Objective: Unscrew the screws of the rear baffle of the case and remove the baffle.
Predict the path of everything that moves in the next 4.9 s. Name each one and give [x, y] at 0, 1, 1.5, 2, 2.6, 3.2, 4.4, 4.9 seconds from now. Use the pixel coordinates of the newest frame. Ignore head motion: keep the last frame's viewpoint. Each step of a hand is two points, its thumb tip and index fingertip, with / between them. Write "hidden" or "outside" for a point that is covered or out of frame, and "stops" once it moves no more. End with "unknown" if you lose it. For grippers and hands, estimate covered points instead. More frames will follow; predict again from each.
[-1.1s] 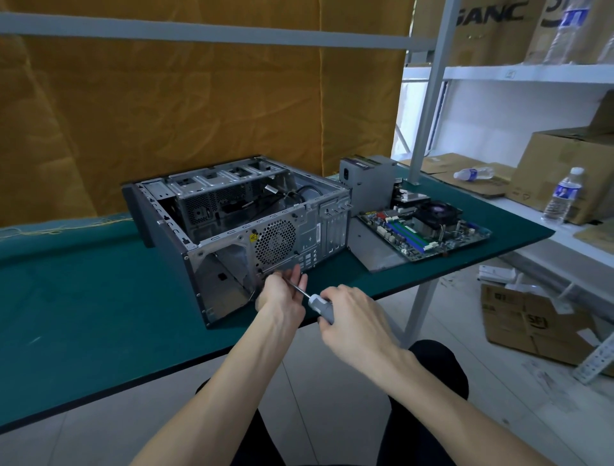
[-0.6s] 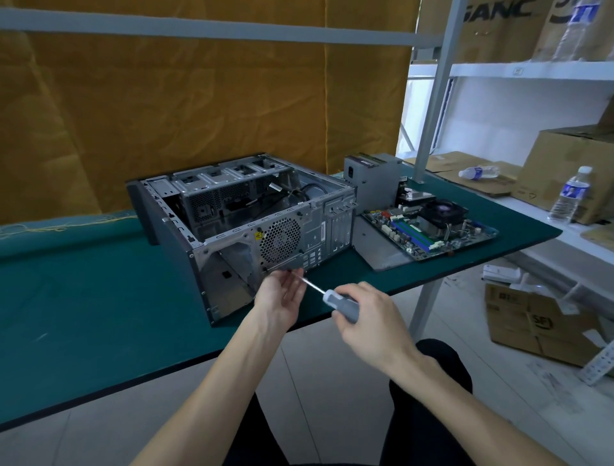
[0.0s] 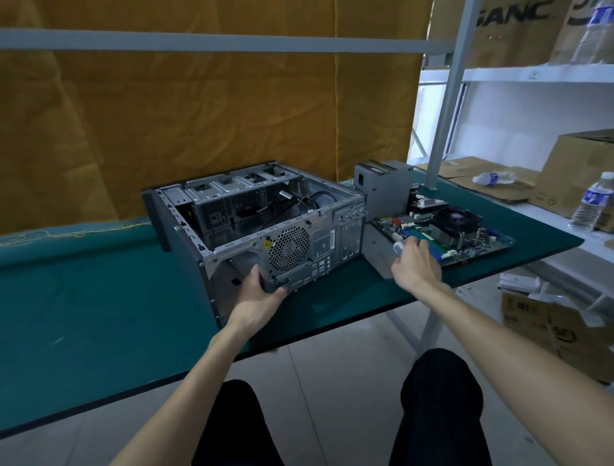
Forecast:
grey-handled screwdriver: [398, 248] [406, 259] stops
small black case fan: hidden [260, 288] [261, 287] [260, 288] [251, 278] [248, 282] [375, 224] [365, 217]
left hand: [287, 287]/[279, 269] [281, 290]/[282, 274] [281, 290]/[280, 274] [251, 272]/[263, 265] [245, 270]/[246, 265] [227, 301]/[224, 299] [356, 191]/[343, 180] [342, 191]/[344, 179]
right hand: [401, 260]/[409, 248] [290, 278]/[288, 291] [309, 282]/[303, 286] [388, 249]/[392, 245] [353, 274]/[353, 266] [254, 283]/[247, 258] [373, 233]/[378, 226] [365, 215]/[361, 205]

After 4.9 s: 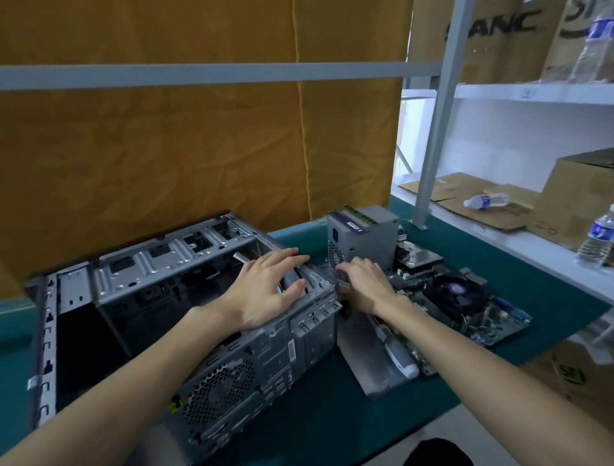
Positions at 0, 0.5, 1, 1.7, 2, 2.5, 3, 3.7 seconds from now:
open metal computer case: [187, 331] [199, 338] [196, 348] [193, 383] [198, 387] [201, 388] [199, 398] [223, 382]
left hand: [305, 276]/[309, 252] [228, 284]/[225, 250] [282, 311]/[280, 307] [324, 359]/[278, 391] [326, 358]/[280, 387] [331, 360]/[297, 339] [337, 376]/[300, 392] [121, 370]/[75, 355]
right hand: [342, 282]/[338, 267] [300, 278]/[307, 284] [299, 268]/[308, 281] [329, 338]/[329, 289] [332, 358]/[337, 295] [338, 351]/[341, 293] [349, 387]/[337, 300] [341, 310]/[361, 339]

